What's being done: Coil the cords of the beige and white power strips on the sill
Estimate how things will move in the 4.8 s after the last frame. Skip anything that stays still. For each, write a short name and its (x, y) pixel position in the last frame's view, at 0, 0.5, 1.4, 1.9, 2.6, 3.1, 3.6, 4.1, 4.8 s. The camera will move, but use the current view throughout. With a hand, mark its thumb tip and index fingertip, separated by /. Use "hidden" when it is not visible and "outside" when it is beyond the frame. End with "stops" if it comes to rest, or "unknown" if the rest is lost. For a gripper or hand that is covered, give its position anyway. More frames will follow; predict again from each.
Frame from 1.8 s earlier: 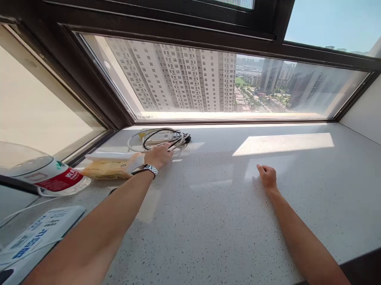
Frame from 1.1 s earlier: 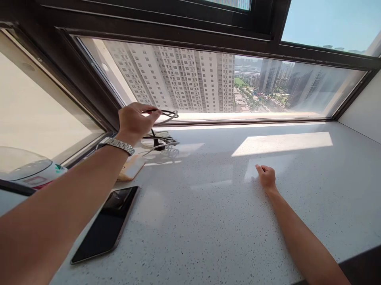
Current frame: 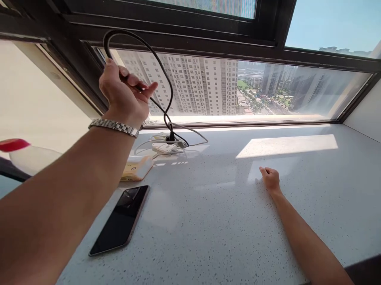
beige power strip with black cord: (162, 136) (164, 137) (175, 142) (170, 139) (166, 139) (157, 138) (160, 139) (167, 140) (219, 141)
left hand: (114, 62)/(127, 76) (157, 61)/(153, 89) (122, 113)/(138, 129) (108, 79)/(133, 105) (96, 62)/(103, 102) (185, 163)/(168, 178) (202, 219)/(185, 223) (241, 207)/(223, 208) (192, 162)/(190, 160)
right hand: (261, 168)/(268, 178) (261, 169)/(268, 179) (261, 169)/(268, 179) (261, 168)/(268, 179) (261, 169)/(268, 179) (219, 163)/(219, 152) (195, 141)/(195, 139) (214, 164)/(216, 154) unknown

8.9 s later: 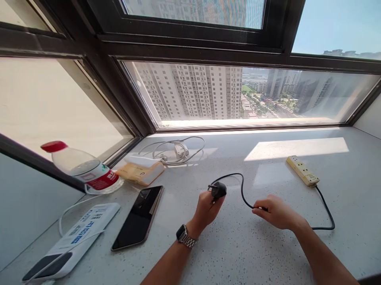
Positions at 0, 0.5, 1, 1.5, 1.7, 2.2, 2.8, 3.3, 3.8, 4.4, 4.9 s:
beige power strip with black cord: (302, 171) (300, 172) (300, 172) (301, 172) (298, 176) (288, 192) (269, 192) (250, 197) (242, 210) (227, 207) (235, 210)
left hand: (225, 196)/(216, 205) (242, 206)/(229, 214) (255, 238)/(240, 222) (259, 236)/(245, 235) (227, 189)/(226, 201) (172, 169)/(168, 188) (168, 177)/(160, 194) (241, 207)/(230, 212) (247, 225)/(241, 207) (223, 220)/(243, 201) (238, 230)/(244, 204)
right hand: (253, 209)/(259, 219) (249, 213)/(243, 218) (246, 214)/(246, 227) (256, 203)/(252, 217) (241, 211)/(239, 205) (244, 211)/(252, 216) (269, 201)/(275, 194) (252, 192)/(244, 197) (248, 210)/(237, 202) (246, 197)/(238, 204) (252, 216)/(220, 219)

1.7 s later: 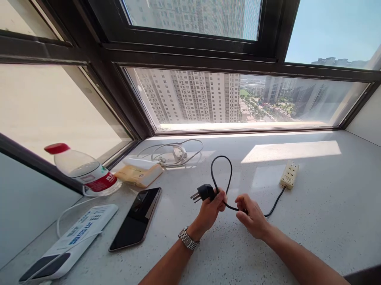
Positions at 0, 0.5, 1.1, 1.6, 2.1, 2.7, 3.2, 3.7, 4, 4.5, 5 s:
beige power strip with black cord: (289, 176) (281, 192) (264, 193) (246, 197) (238, 209) (223, 206) (230, 209) (233, 206) (238, 198) (299, 170) (321, 172)
left hand: (223, 190)/(222, 201) (171, 171)/(166, 189) (166, 178)/(159, 195) (237, 207)/(226, 213) (243, 224)/(237, 207) (219, 218)/(238, 202) (233, 228)/(240, 204) (235, 221)/(236, 201) (238, 212)/(237, 192) (240, 204)/(235, 191) (239, 203)/(237, 194)
right hand: (237, 211)/(235, 206) (240, 212)/(248, 217) (265, 202)/(271, 196) (248, 193)/(240, 198) (243, 210)/(233, 203) (242, 197)/(234, 205) (247, 214)/(216, 219) (243, 209)/(225, 206) (247, 198)/(236, 200) (300, 171)/(301, 171) (322, 173)/(335, 179)

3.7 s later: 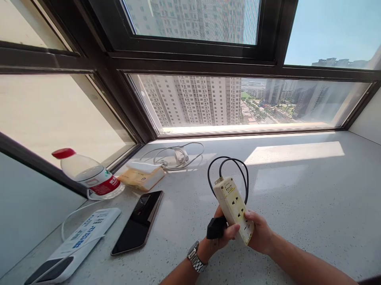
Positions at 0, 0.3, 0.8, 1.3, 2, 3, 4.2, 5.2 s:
beige power strip with black cord: (234, 209) (239, 201) (301, 172) (324, 174) stops
white power strip with grey cord: (180, 157) (180, 157) (180, 157) (180, 157) (179, 156) (219, 176) (209, 175) (194, 171)
left hand: (236, 225)/(237, 204) (239, 216)/(238, 195) (241, 207)/(236, 194) (240, 206)/(239, 196) (176, 161)/(174, 163) (198, 154)/(201, 149) (217, 166)/(212, 158) (203, 165)/(199, 164)
right hand: (244, 213)/(226, 209) (249, 201)/(237, 203) (302, 173)/(303, 173) (325, 175)/(339, 181) (294, 169)/(296, 165) (256, 188)/(255, 183) (255, 190)/(254, 188) (259, 189)/(257, 189)

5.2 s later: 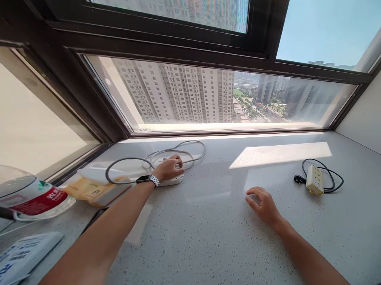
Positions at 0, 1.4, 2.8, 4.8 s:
white power strip with grey cord: (170, 179) (155, 169) (115, 179) (156, 174)
left hand: (185, 169)/(181, 168) (183, 173)/(181, 168) (159, 201)/(142, 228) unknown
right hand: (247, 197)/(245, 196) (261, 195)/(261, 208) (241, 178)/(247, 177) (242, 186)/(242, 190)

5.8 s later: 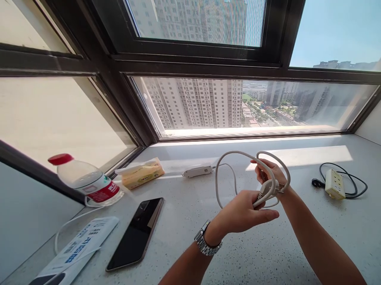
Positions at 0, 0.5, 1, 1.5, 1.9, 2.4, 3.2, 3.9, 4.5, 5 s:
white power strip with grey cord: (198, 171) (198, 171) (200, 171) (199, 172) (200, 171) (210, 170) (196, 172) (203, 171) stops
left hand: (280, 215)/(254, 211) (252, 177)/(240, 192) (174, 147)/(181, 173) (256, 194)/(249, 232) (294, 228)/(265, 225) (192, 152)/(198, 176) (52, 152)/(112, 186) (285, 220)/(263, 221) (278, 204)/(267, 203) (251, 180)/(243, 187)
right hand: (257, 162)/(253, 162) (267, 156)/(262, 158) (277, 188)/(287, 194) (262, 161)/(272, 173) (272, 157)/(269, 164) (272, 196)/(278, 214) (229, 224)/(236, 229) (260, 166)/(269, 173) (264, 165)/(259, 173) (268, 167)/(245, 176)

